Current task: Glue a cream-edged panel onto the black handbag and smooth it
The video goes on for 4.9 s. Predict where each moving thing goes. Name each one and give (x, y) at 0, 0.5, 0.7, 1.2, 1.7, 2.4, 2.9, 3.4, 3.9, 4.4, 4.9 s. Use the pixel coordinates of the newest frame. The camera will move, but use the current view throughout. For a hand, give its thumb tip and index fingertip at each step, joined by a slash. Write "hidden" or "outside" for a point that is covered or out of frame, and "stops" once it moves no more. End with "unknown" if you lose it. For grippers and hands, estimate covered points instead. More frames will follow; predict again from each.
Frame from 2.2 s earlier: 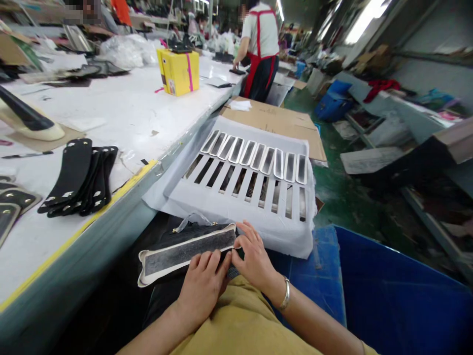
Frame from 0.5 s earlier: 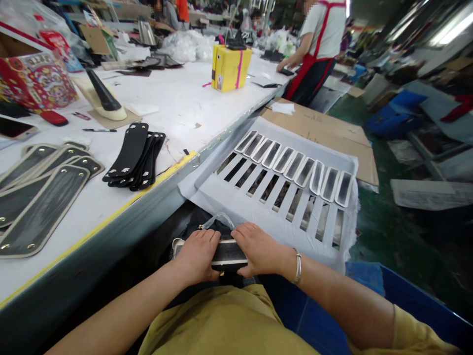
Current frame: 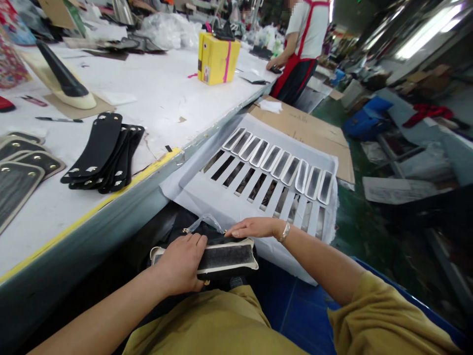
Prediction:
black handbag with cream-edged panel: (208, 259) (196, 262) (199, 260) (206, 263) (208, 261) (207, 262) (205, 262) (205, 263) (198, 266) stops
left hand: (200, 277)/(205, 245) (228, 272)/(233, 239) (227, 274)/(230, 240) (196, 270)/(202, 234) (193, 271)/(201, 240) (191, 265)/(201, 236) (192, 267)/(201, 237) (192, 272)/(202, 235) (214, 254)/(226, 237) (226, 261)/(232, 238) (232, 260)/(236, 236)
right hand: (232, 234)/(225, 237) (226, 233)/(226, 242) (203, 234)/(204, 239) (196, 238)/(197, 237) (189, 237)/(196, 238) (192, 236)/(198, 240) (190, 234)/(200, 237) (190, 233)/(198, 237) (190, 237)/(200, 241) stops

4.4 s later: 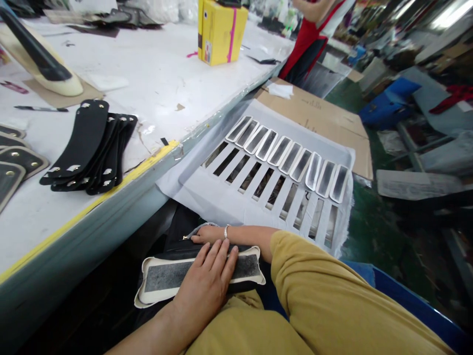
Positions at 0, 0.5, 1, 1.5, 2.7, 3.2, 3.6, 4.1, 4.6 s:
black handbag with cream-edged panel: (194, 274) (193, 275) (213, 270) (206, 271) (202, 273) (204, 269) (208, 270) (210, 270) (207, 267)
left hand: (227, 276)/(234, 249) (234, 275)/(239, 246) (219, 294)/(216, 248) (200, 292)/(190, 251) (233, 294)/(232, 242) (205, 287)/(207, 245) (195, 301)/(194, 247) (177, 297)/(200, 246) (145, 307)/(125, 252)

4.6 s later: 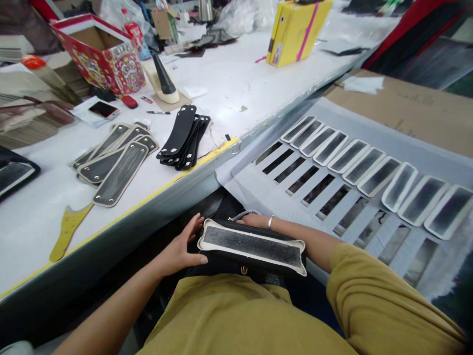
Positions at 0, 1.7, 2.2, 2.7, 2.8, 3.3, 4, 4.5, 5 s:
black handbag with cream-edged panel: (250, 248) (220, 237) (241, 255) (238, 280) (247, 282) (229, 249) (240, 250) (238, 251) (235, 252)
yellow forked scraper tool: (68, 230) (68, 230) (116, 241) (179, 257) (211, 249) (255, 245) (244, 226) (233, 224) (231, 225)
left hand: (206, 253)/(198, 212) (187, 256)/(186, 227) unknown

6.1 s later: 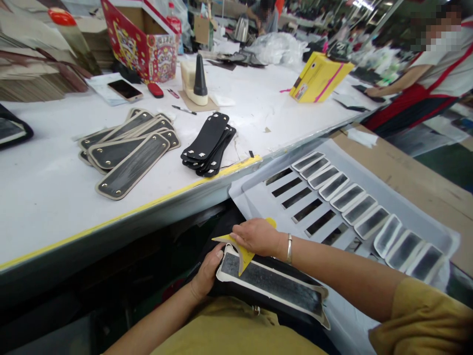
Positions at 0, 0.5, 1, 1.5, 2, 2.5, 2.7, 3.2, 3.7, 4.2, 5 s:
black handbag with cream-edged panel: (268, 287) (270, 283) (274, 281) (275, 272) (278, 278) (275, 284) (276, 288) (277, 292) (276, 292) (278, 294) (277, 290)
yellow forked scraper tool: (245, 243) (239, 237) (238, 233) (258, 242) (263, 245) (272, 273) (268, 273) (266, 280) (266, 279) (264, 281) (274, 280)
left hand: (220, 250)/(231, 243) (220, 247)/(230, 240) (222, 249)/(214, 228) (226, 245)/(226, 231) (231, 244)/(232, 238) (227, 244)/(228, 246) (228, 247)/(228, 248) (231, 249)/(229, 249) (233, 244)/(227, 244) (230, 243)/(226, 246) (233, 236)/(242, 237)
right hand: (231, 236)/(238, 236) (224, 234)/(231, 233) (224, 235)/(228, 232) (243, 228)/(250, 232) (250, 231)/(255, 235) (258, 252)/(263, 256) (256, 253)/(260, 256) (255, 259)/(259, 262) (255, 260)/(257, 262) (261, 264)/(258, 266) (259, 257)/(263, 258)

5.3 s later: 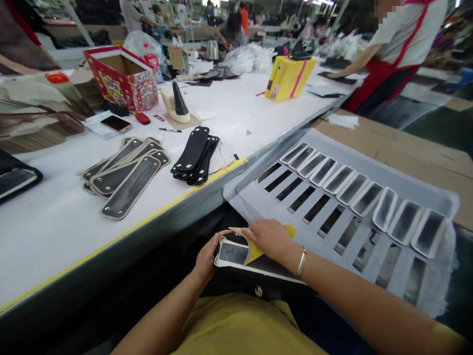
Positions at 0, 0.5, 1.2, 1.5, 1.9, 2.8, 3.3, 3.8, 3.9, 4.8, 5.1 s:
yellow forked scraper tool: (259, 244) (240, 230) (231, 228) (229, 228) (230, 229) (235, 234) (246, 250) (273, 251) (284, 254) (256, 319) (249, 311)
left hand: (217, 235)/(232, 233) (219, 242)/(228, 237) (220, 245)/(228, 241) (221, 245)/(225, 236) (220, 247)/(222, 236) (215, 244)/(223, 240) (223, 244)/(228, 237) (219, 233)/(231, 235) (223, 235)/(232, 237) (218, 279)/(223, 230) (224, 266)/(232, 244)
right hand: (244, 228)/(253, 232) (220, 224)/(231, 226) (213, 231)/(223, 228) (212, 233)/(221, 229) (211, 236)/(221, 231) (215, 239)/(225, 235) (225, 240)/(234, 242) (248, 235)/(256, 241) (264, 231)/(271, 243) (248, 296)/(247, 291) (238, 298)/(238, 299)

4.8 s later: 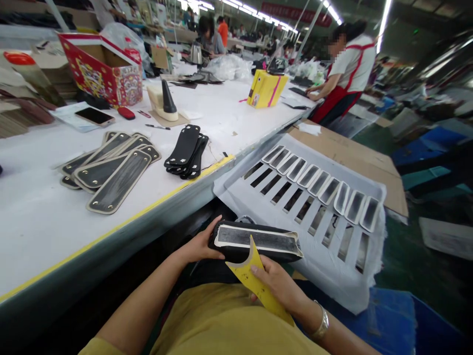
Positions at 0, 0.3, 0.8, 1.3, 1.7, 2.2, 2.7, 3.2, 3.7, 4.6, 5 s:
black handbag with cream-edged panel: (257, 243) (256, 241) (256, 242) (256, 240) (251, 235) (250, 232) (253, 232) (256, 232) (260, 235) (260, 240) (259, 240)
yellow forked scraper tool: (257, 280) (250, 276) (231, 273) (219, 271) (210, 266) (207, 261) (206, 258) (204, 254) (214, 262) (252, 269) (253, 264)
left hand: (222, 256)/(221, 216) (223, 247)/(229, 229) (221, 240)/(225, 230) (224, 235)/(224, 229) (204, 224)/(208, 213) (204, 206)/(227, 211) (214, 205)/(232, 213) (224, 205)/(235, 216) (226, 213)/(235, 217) (211, 210)/(227, 214) (218, 225)/(222, 217)
right hand: (250, 262)/(247, 263) (241, 267)/(240, 271) (223, 253)/(218, 267) (216, 249)/(209, 267) (211, 245)/(202, 259) (211, 242)/(200, 253) (215, 242)/(200, 251) (216, 239)/(201, 250) (219, 244)/(206, 255) (245, 251)/(240, 266) (247, 256)/(241, 266)

